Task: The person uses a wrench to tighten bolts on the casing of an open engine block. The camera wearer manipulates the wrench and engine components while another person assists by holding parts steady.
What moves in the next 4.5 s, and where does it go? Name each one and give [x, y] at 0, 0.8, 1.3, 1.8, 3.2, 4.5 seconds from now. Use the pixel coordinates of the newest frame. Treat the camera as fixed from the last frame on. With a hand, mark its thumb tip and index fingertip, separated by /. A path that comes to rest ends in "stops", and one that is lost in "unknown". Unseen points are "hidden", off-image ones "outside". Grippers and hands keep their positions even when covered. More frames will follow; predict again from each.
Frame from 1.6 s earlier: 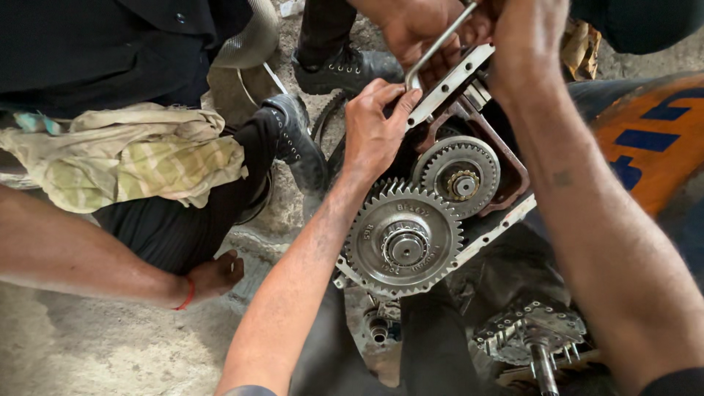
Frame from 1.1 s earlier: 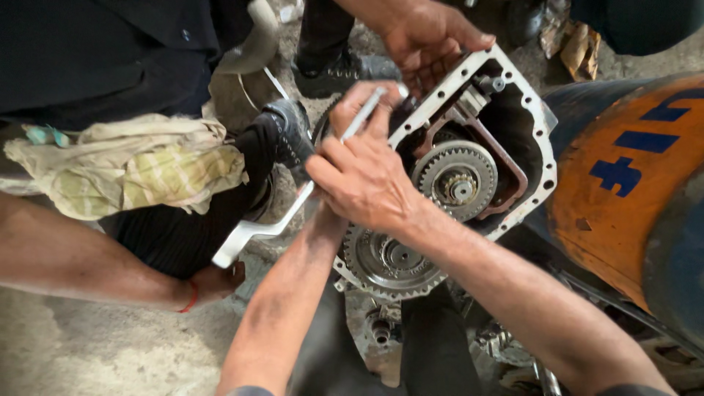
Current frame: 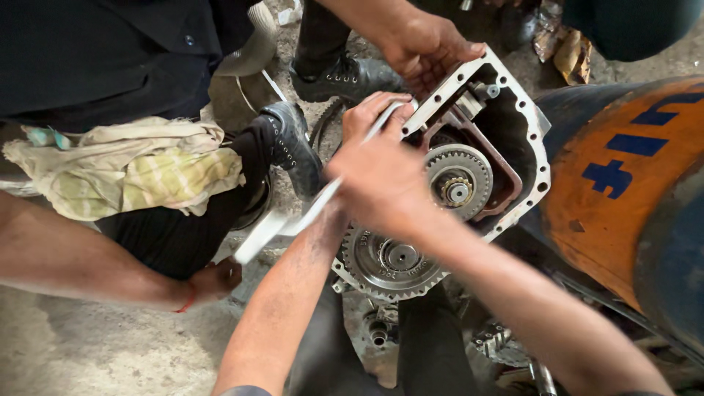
silver offset ring wrench: [334, 184] [431, 50] [440, 36] [321, 177] [421, 46] [430, 50]
left hand: [419, 119]/[408, 103] [405, 99]/[392, 82] [412, 100]/[404, 96] [396, 95]/[385, 84] [395, 100]/[390, 92] [401, 102]/[396, 94]
right hand: [362, 167]/[352, 161] [457, 15]/[438, 35] outside [314, 183]/[316, 177] [445, 7]/[434, 34] outside/[445, 30]

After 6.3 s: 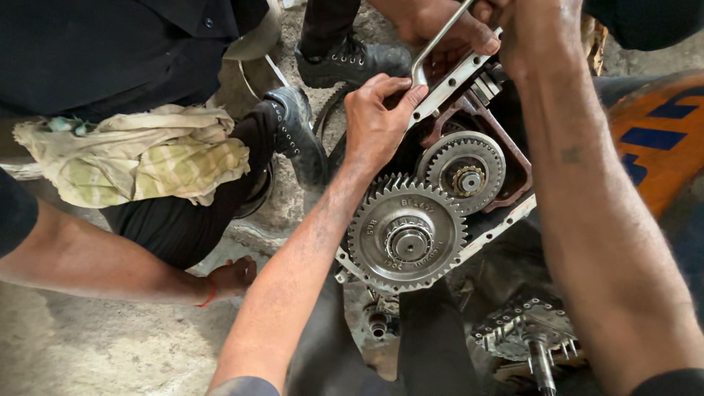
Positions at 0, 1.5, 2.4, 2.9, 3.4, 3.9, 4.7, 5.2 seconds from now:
silver offset ring wrench: [454, 20] [463, 25] [337, 153] [452, 23] [462, 26] [338, 164] [475, 28] [347, 159]
left hand: [423, 90]/[411, 82] [422, 86]/[414, 80] [407, 92]/[411, 81] [423, 84]/[414, 77] [429, 86]/[420, 81] [417, 100]/[408, 90] [427, 92]/[417, 83] [429, 102]/[423, 92]

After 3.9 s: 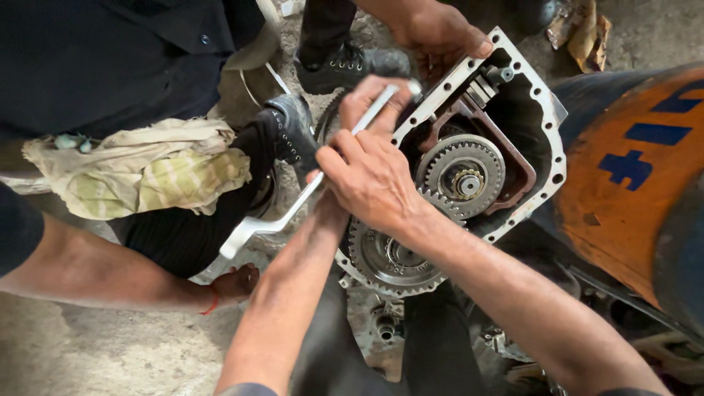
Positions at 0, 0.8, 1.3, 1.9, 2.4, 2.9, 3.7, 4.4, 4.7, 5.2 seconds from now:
silver offset ring wrench: [330, 166] [465, 25] [340, 160] [457, 23] [334, 165] [428, 47] [363, 152] [359, 146] [357, 164] [461, 25]
left hand: [408, 99]/[399, 90] [419, 91]/[409, 82] [420, 101]/[414, 91] [417, 91]/[411, 91] [416, 110]/[417, 87] [412, 95]/[402, 90] [382, 106]/[390, 76] [398, 102]/[408, 93] [402, 96]/[398, 74] [419, 91]/[411, 71]
right hand: [314, 165]/[324, 157] outside [341, 160]/[356, 151] outside [340, 177]/[343, 166] outside/[444, 15] [360, 135]/[376, 125] [376, 142]/[359, 115] [328, 182]/[350, 158] outside/[487, 1]

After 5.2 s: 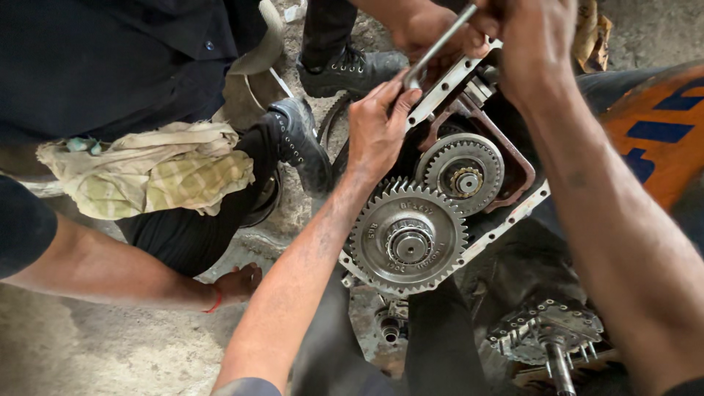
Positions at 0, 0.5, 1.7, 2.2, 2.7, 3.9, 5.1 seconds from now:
silver offset ring wrench: [459, 23] [455, 38] [375, 80] [429, 49] [456, 35] [451, 28] [457, 24]
left hand: [419, 89]/[411, 69] [415, 95]/[413, 88] [410, 95]/[404, 84] [414, 88]/[407, 80] [419, 96]/[411, 93] stops
right hand: outside outside/[476, 26] [393, 114]/[384, 95] [437, 29]/[427, 38] outside/[482, 5] unknown

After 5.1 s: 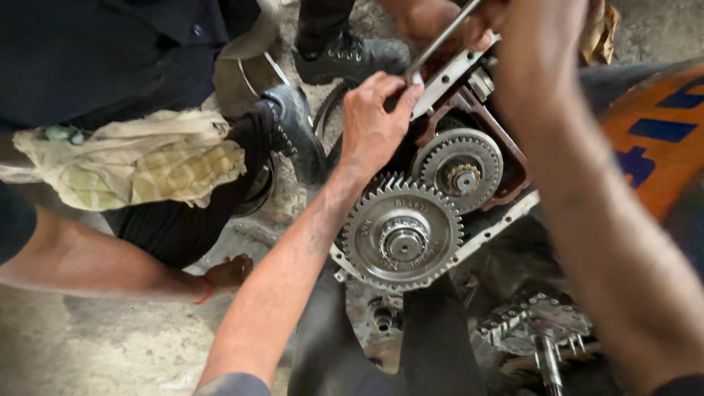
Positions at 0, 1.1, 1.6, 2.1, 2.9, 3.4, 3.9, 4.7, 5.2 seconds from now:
silver offset ring wrench: [462, 17] [450, 37] [434, 44] [465, 22] [461, 10] [465, 15] [452, 47] [451, 32] [489, 1]
left hand: [418, 90]/[409, 86] [411, 90]/[407, 83] [421, 90]/[412, 70] [415, 91]/[411, 86] [415, 87]/[408, 83] [422, 95]/[415, 90] [422, 95]/[412, 82] [418, 88]/[409, 77] [424, 94]/[411, 90]
right hand: outside [449, 42]/[432, 38] [404, 66]/[401, 68] outside outside outside outside/[455, 22] outside/[425, 54] unknown

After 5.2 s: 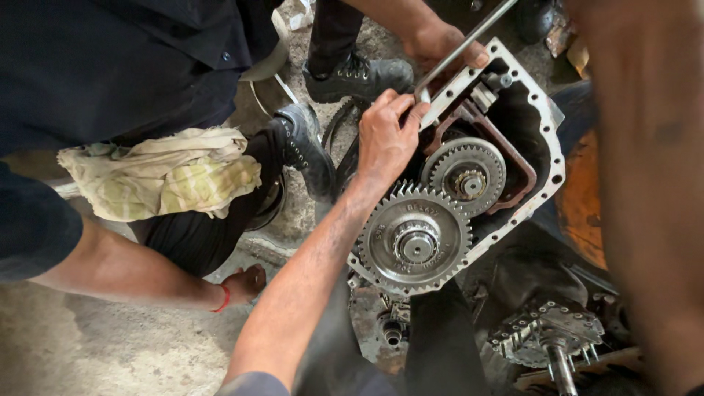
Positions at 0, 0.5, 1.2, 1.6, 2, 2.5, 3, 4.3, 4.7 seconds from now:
silver offset ring wrench: [489, 20] [505, 15] [506, 19] [505, 26] [492, 16] [577, 136] [417, 239] [375, 152] [379, 144]
left hand: [430, 106]/[418, 102] [429, 114]/[416, 106] [425, 113]/[413, 112] [427, 112]/[414, 110] [427, 111]/[416, 108] [419, 115]/[419, 99] [392, 147]/[374, 115] [388, 139]/[383, 146] [372, 157]/[377, 130]

